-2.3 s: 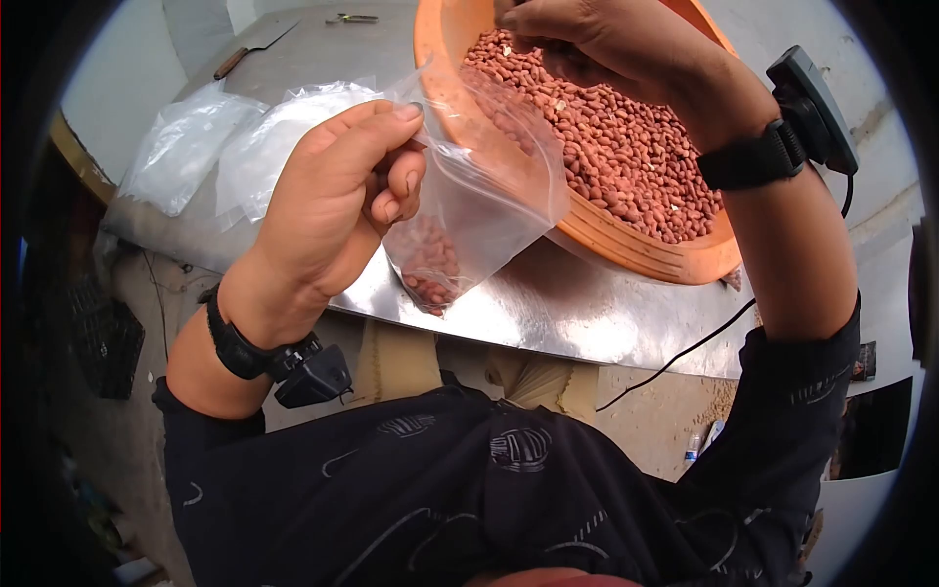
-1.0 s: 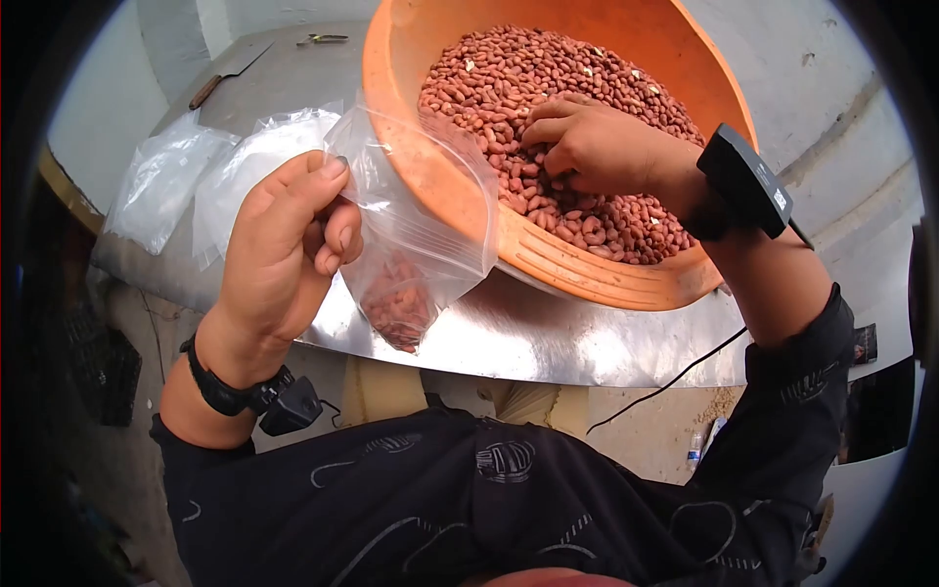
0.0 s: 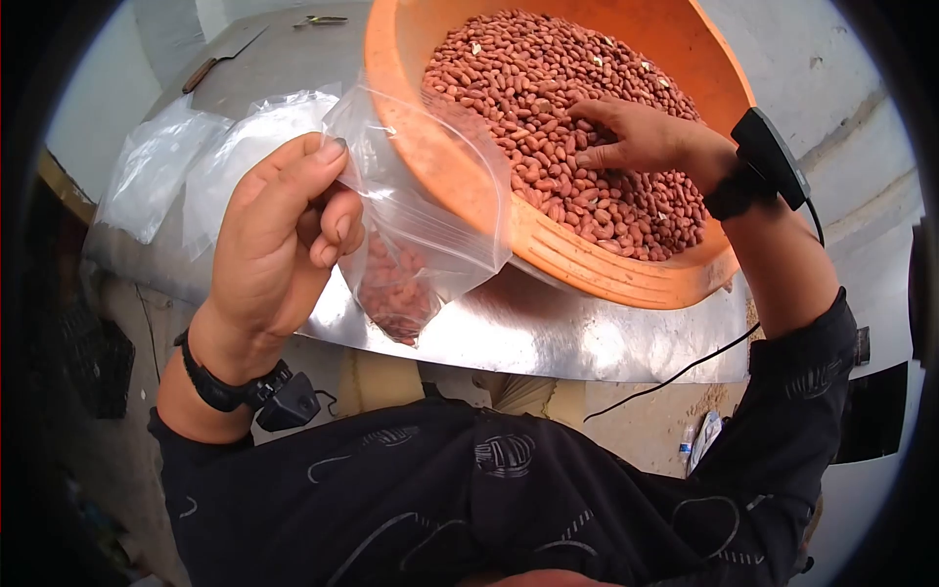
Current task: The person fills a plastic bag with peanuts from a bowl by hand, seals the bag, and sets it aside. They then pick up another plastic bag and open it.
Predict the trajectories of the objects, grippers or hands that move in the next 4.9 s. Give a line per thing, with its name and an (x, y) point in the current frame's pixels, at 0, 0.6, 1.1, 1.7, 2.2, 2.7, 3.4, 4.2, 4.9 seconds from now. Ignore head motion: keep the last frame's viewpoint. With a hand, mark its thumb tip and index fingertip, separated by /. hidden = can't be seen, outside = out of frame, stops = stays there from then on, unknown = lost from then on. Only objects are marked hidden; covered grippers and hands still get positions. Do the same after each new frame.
clear zip bag with peanuts: (418, 223) (394, 262) (388, 291) (393, 249) (401, 226) (389, 252) (385, 285) (413, 238) (382, 257)
left hand: (326, 144)/(337, 179) (310, 164)/(317, 210) (318, 161)/(331, 200) (300, 164)/(311, 212) (324, 155)/(331, 199) (319, 161)/(334, 199) (305, 158)/(319, 195) (327, 157)/(330, 197) (302, 163)/(318, 209)
right hand: (585, 160)/(569, 117) (608, 134)/(604, 129) (368, 182)/(365, 165) (613, 116)/(614, 108) (532, 125)/(539, 95) (523, 93)/(531, 97) (355, 172)/(346, 179) (596, 235)/(584, 156) (511, 90)/(511, 80)

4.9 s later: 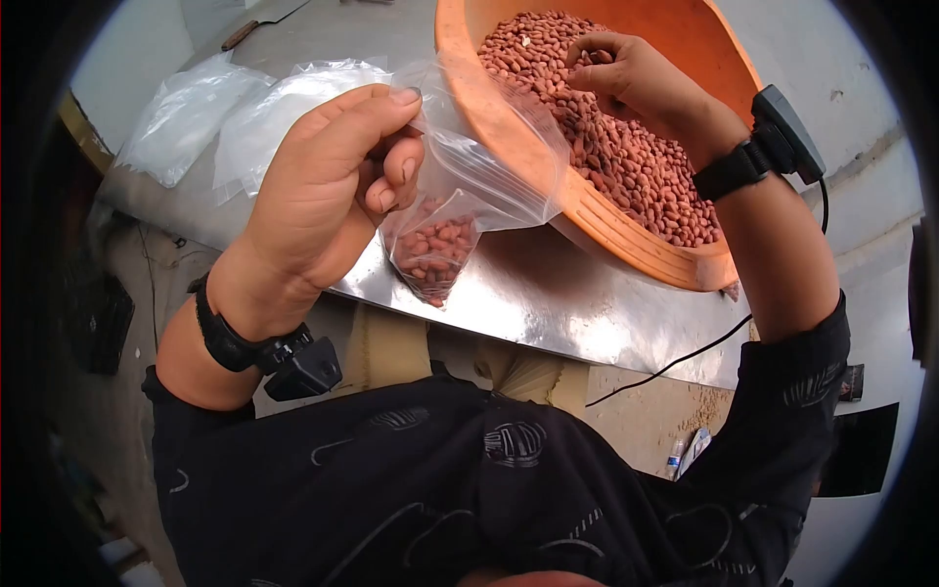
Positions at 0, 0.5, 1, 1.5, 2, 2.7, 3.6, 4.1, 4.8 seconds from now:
clear zip bag with peanuts: (462, 183) (447, 217) (460, 182) (471, 173) (466, 183) (455, 211) (471, 188) (460, 201) (384, 215)
left hand: (403, 88)/(409, 131) (397, 91)/(400, 129) (392, 91)/(398, 131) (406, 90)/(419, 126) (417, 90)/(419, 128) (426, 83)/(432, 115) (426, 80)/(428, 116) (403, 94)/(406, 135) (342, 114)/(338, 127)
right hand: (565, 78)/(565, 69) (460, 132)/(443, 113) (662, 159)/(659, 122) (555, 123)/(561, 87) (564, 73)/(563, 71) (445, 93)/(434, 97) (508, 94)/(467, 67) (524, 90)/(524, 87) (442, 224)/(427, 179)

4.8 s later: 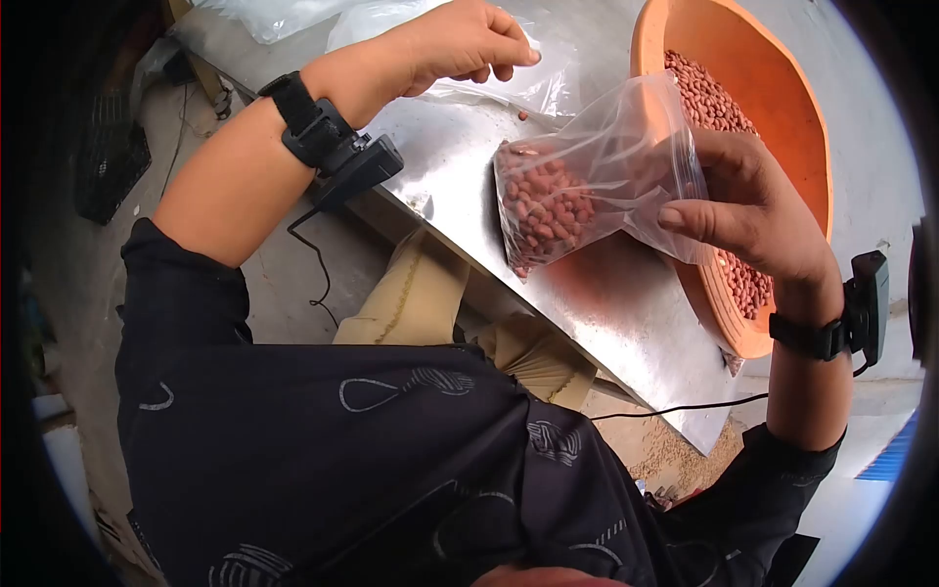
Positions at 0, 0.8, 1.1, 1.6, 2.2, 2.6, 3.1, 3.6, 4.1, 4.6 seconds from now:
clear zip bag with peanuts: (594, 179) (570, 176) (555, 171) (568, 168) (677, 210) (696, 237) (693, 217) (686, 214) (682, 213) (663, 227)
left hand: (538, 57)/(521, 66) (525, 118)/(524, 113) (543, 119)/(546, 117) (583, 142)/(597, 141) (717, 144)/(724, 132) (668, 244)/(722, 219) (683, 189)/(711, 181) (671, 167)/(704, 168) (700, 159)/(720, 159) (700, 158)/(718, 163)
right hand: (665, 221)/(640, 171) (804, 178)/(781, 169) (776, 183)/(768, 185) (759, 230)/(757, 221) (759, 227)/(755, 213) (769, 228)/(768, 209) (760, 231)/(766, 210) (711, 169)/(710, 155) (761, 121)/(755, 123) (702, 166)/(672, 141)

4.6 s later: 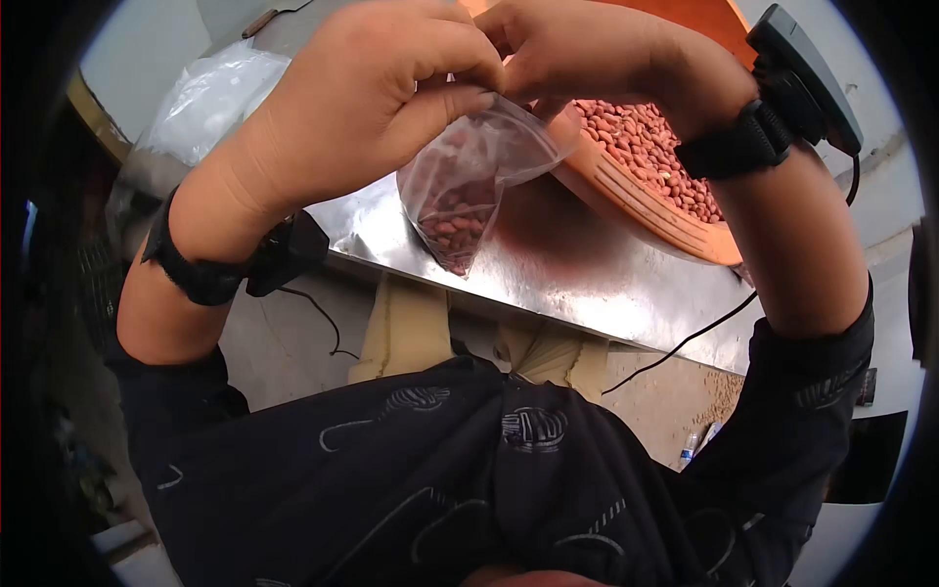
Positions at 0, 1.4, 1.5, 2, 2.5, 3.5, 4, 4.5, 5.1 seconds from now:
clear zip bag with peanuts: (469, 176) (492, 146) (490, 148) (481, 155) (470, 152) (453, 147) (447, 163) (464, 145) (464, 142)
left hand: (474, 92)/(490, 84) (465, 110)/(478, 89) (465, 105)/(474, 95) (471, 88)/(474, 81) (440, 89)/(443, 79) (463, 82)/(453, 77) (458, 81)/(451, 72) (447, 96)/(452, 64) (462, 99)/(451, 80)
right hand: (487, 97)/(469, 93) (570, 94)/(569, 85) (591, 98)/(590, 94) (483, 48)/(495, 62) (570, 38)/(561, 41) (576, 49)/(575, 51) (453, 96)/(455, 91) (648, 188)/(640, 143) (549, 85)/(532, 65)

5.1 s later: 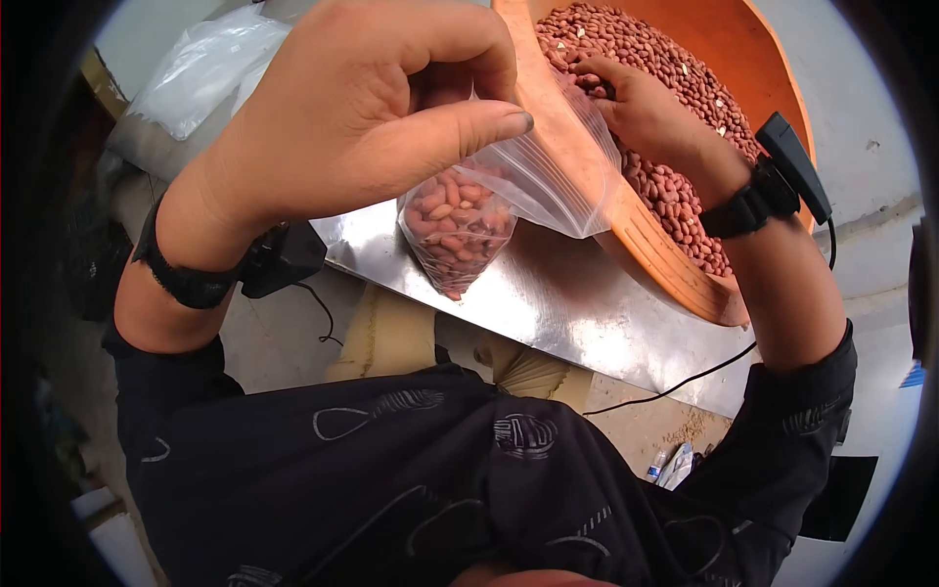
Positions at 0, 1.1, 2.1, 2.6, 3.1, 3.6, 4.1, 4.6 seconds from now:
clear zip bag with peanuts: (491, 191) (454, 226) (501, 176) (485, 201) (480, 214) (474, 214) (501, 186) (515, 187)
left hand: (497, 132)/(487, 103) (459, 105)/(460, 92) (454, 118)/(490, 71) (466, 119)/(449, 111) (477, 117)/(472, 108) (459, 114)/(463, 98) (446, 135)/(456, 105) (481, 137)/(473, 118)
right hand: (583, 102)/(567, 76) (520, 62)/(509, 70) (597, 67)/(599, 54) (629, 160)/(619, 135) (641, 66)/(631, 59) (555, 54)/(548, 63) (695, 244)/(687, 162) (569, 72)/(561, 57)

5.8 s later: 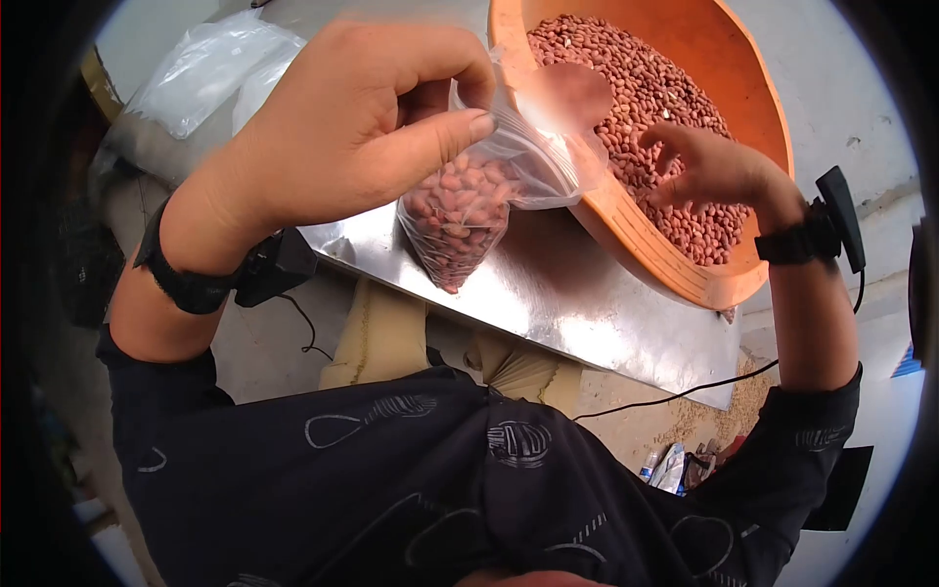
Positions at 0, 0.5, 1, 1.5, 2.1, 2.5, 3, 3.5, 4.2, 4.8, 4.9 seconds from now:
clear zip bag with peanuts: (481, 188) (499, 169) (484, 173) (475, 184) (487, 176) (497, 155) (486, 151) (491, 169) (497, 178) (508, 156) (509, 156)
left hand: (464, 121)/(459, 110) (483, 128)/(477, 116) (481, 121)/(476, 109) (487, 107)/(477, 100) (463, 117)/(457, 112) (473, 115)/(465, 105) (461, 111)/(455, 103) (482, 105)/(475, 100) (466, 117)/(460, 112) (475, 115)/(470, 107) (474, 112)/(469, 105)
right hand: (655, 200)/(646, 152) (559, 118)/(568, 57) (578, 50)/(576, 45) (534, 77)/(533, 85) (617, 116)/(611, 68) (567, 110)/(533, 69) (601, 75)/(596, 66) (610, 51)/(608, 55) (610, 80)/(604, 59) (595, 106)/(591, 94) (612, 94)/(606, 82)

